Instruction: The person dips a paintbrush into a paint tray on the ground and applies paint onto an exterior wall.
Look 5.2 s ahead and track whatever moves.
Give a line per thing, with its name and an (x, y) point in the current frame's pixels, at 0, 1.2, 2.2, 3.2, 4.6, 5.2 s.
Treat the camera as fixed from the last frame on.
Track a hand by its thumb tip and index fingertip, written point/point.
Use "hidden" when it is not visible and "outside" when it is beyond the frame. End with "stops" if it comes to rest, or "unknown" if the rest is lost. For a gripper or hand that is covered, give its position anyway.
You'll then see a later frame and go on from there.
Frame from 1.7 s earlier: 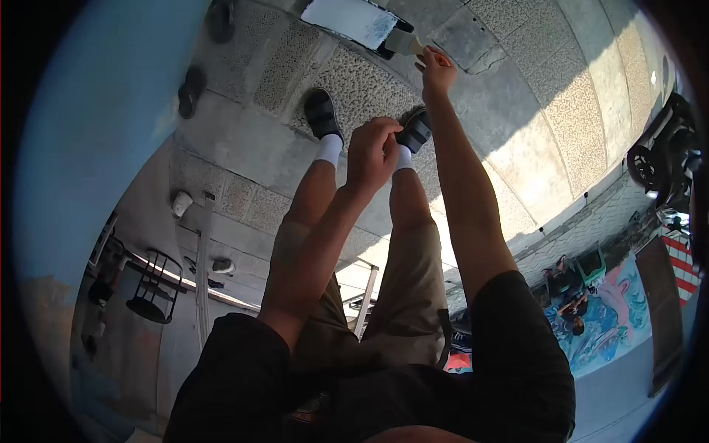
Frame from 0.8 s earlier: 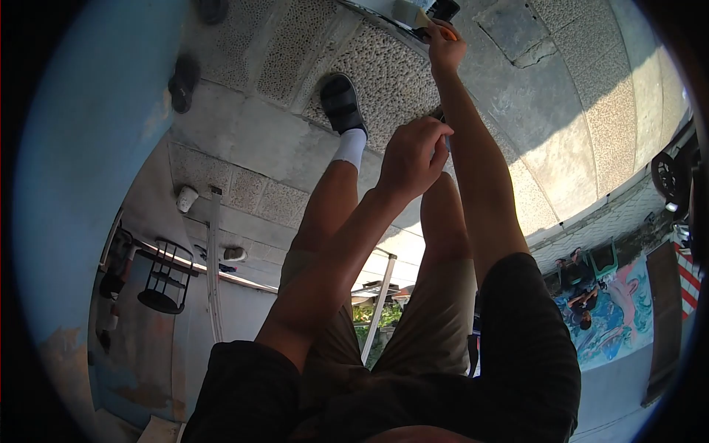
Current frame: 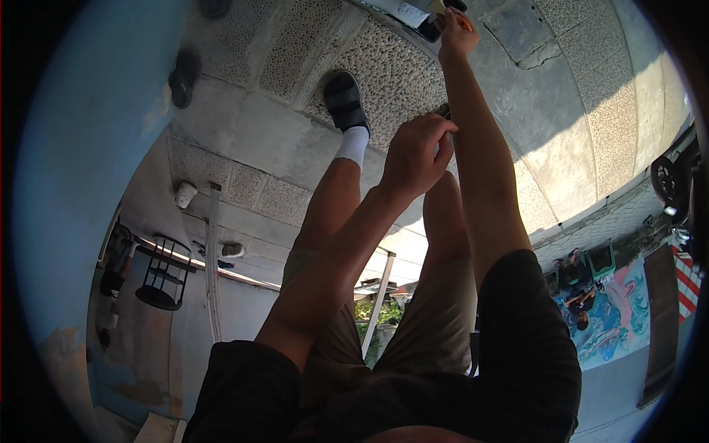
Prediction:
wide paintbrush with orange-tipped wooden handle: (442, 10) (446, 16) (441, 21) (450, 17) (652, 304) hidden
left hand: (445, 135)/(452, 128) (445, 134)/(451, 126) (445, 132)/(451, 123) (444, 131)/(451, 123) (391, 421)/(399, 426) outside
right hand: (445, 9)/(447, 7) (457, 24)/(457, 19) (468, 21)/(457, 29) (469, 18)/(461, 21) (648, 323)/(648, 302) unknown

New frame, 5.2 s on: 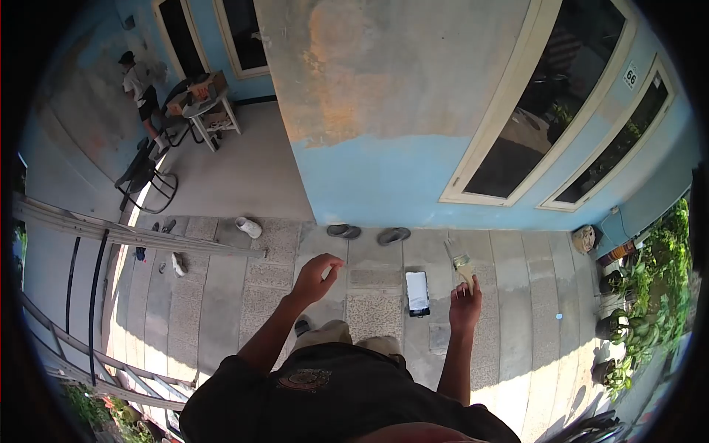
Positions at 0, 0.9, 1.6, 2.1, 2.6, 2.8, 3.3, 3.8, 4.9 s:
wide paintbrush with orange-tipped wooden handle: (465, 271) (329, 201) (360, 117) (331, 84) (314, 32) (319, 75) (321, 99) (330, 105) (329, 96)
left hand: (335, 270)/(340, 265) (218, 229)/(220, 223) (263, 128)/(267, 124) (276, 100)/(280, 98) (264, 93)/(266, 91) (264, 94)/(266, 93) (264, 100)/(265, 100) stops
right hand: (478, 286)/(472, 275) (342, 218)/(341, 207) (370, 127)/(371, 122) (335, 94)/(337, 87) (308, 44)/(314, 38) (314, 86)/(318, 81) (324, 103)/(324, 102) (331, 114)/(332, 109) (328, 106)/(331, 102)

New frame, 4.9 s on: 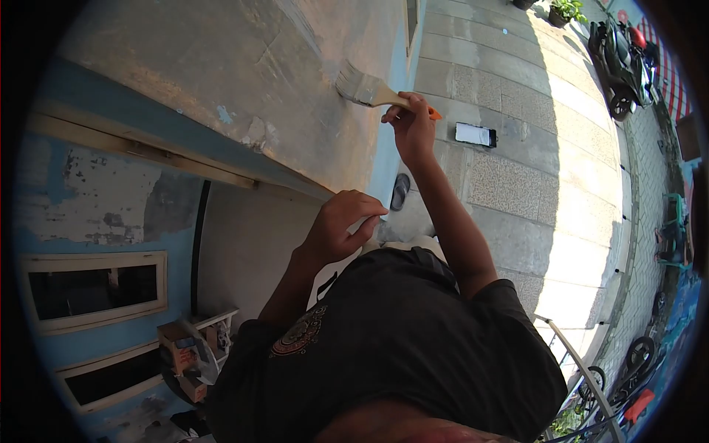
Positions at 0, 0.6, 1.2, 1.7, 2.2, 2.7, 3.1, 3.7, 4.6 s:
wide paintbrush with orange-tipped wooden handle: (383, 94) outside (404, 127) (402, 131) (400, 134) (436, 75) (421, 41) outside outside
left hand: (372, 218)/(383, 213) (378, 214)/(388, 209) (385, 212)/(391, 206) (384, 218)/(394, 209) (386, 219)/(396, 214) (405, 186)/(415, 178) (439, 141)/(442, 131) (448, 188)/(448, 175) (509, 221)/(512, 208)
right hand: (413, 98)/(399, 95) outside (425, 118)/(415, 121) unknown

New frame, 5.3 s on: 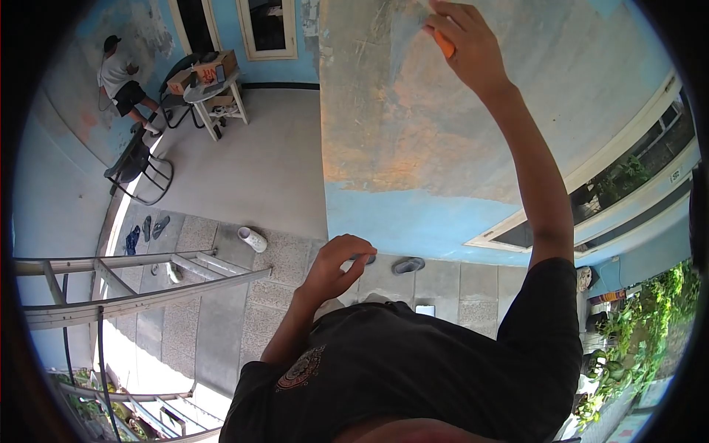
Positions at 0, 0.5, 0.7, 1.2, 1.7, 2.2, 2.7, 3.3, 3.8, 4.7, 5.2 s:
wide paintbrush with orange-tipped wooden handle: (436, 20) (430, 17) (427, 16) (424, 45) (420, 73) (394, 121) (444, 28) (380, 165) (432, 71) (422, 142) (402, 149)
left hand: (365, 258)/(372, 251) (374, 264)/(381, 258) (377, 267)/(384, 261) (375, 271)/(382, 265) (375, 272)/(381, 266) (365, 269)/(371, 263) (359, 265)/(365, 260) (348, 256)/(355, 249) (313, 215)/(321, 212) (330, 205)/(337, 206) (334, 188)/(338, 193)
right hand: (434, 32)/(431, 25) outside (428, 26)/(423, 19) outside (425, 77)/(423, 71) (397, 140)/(390, 136) (424, 38)/(426, 31) (377, 181)/(374, 175) (443, 88)/(443, 82) (427, 158)/(429, 152) (406, 156)/(407, 154)

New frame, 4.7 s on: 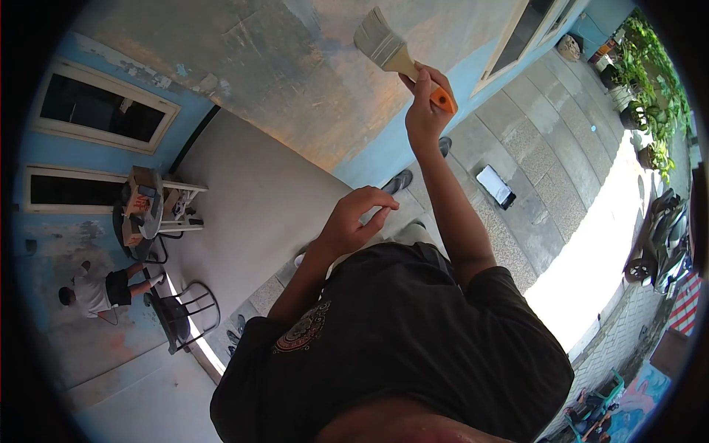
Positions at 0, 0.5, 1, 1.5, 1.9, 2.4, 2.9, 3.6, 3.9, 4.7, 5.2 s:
wide paintbrush with orange-tipped wooden handle: (402, 63) (389, 89) (395, 129) (410, 64) (410, 127) (402, 113) (403, 110) (395, 33) (385, 132) (407, 75) (419, 157)
left hand: (385, 211)/(392, 205) (367, 190)/(376, 190) (342, 190)/(349, 192) (345, 188)/(353, 191) (346, 186)/(354, 189) (343, 188)/(351, 191) (344, 190)/(350, 193) (342, 197)/(349, 199) (336, 196)/(343, 199) (335, 200)/(343, 201) (361, 200)/(368, 202)
right hand: (426, 76)/(418, 68) (403, 93)/(399, 89) (402, 135)/(400, 130) (438, 84)/(430, 75) (426, 131)/(422, 129) (413, 122)/(413, 117) (423, 120)/(417, 116) (432, 57)/(424, 41) (402, 140)/(396, 134) (430, 90)/(424, 82) (431, 163)/(427, 160)

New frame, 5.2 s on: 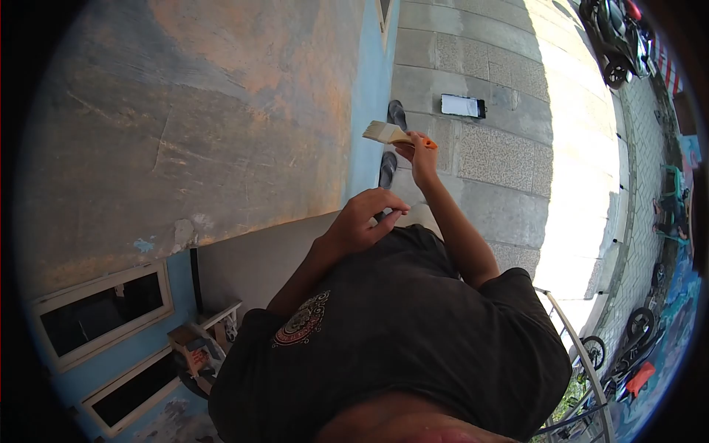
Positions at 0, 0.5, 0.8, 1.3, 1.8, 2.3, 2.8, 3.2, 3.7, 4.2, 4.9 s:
wide paintbrush with orange-tipped wooden handle: (399, 135) (372, 36) (351, 83) (318, 5) (339, 123) (343, 104) (393, 131) (300, 79) (365, 122) hidden (208, 31)
left hand: (397, 213)/(405, 209) (440, 178)/(447, 171) (429, 182)/(434, 174) (428, 190)/(434, 182) (385, 220)/(392, 213) (384, 245)/(392, 241) (397, 236)/(407, 234) (404, 216)/(412, 209) (450, 201)/(449, 191) (426, 198)/(425, 183) (440, 176)/(434, 162)
right hand: (413, 132)/(407, 132) (400, 38)/(385, 37) (369, 77)/(358, 78) outside (362, 120)/(350, 119) (382, 100)/(367, 97) (411, 129)/(403, 127) (338, 84)/(325, 80) (380, 114)/(364, 110) unknown

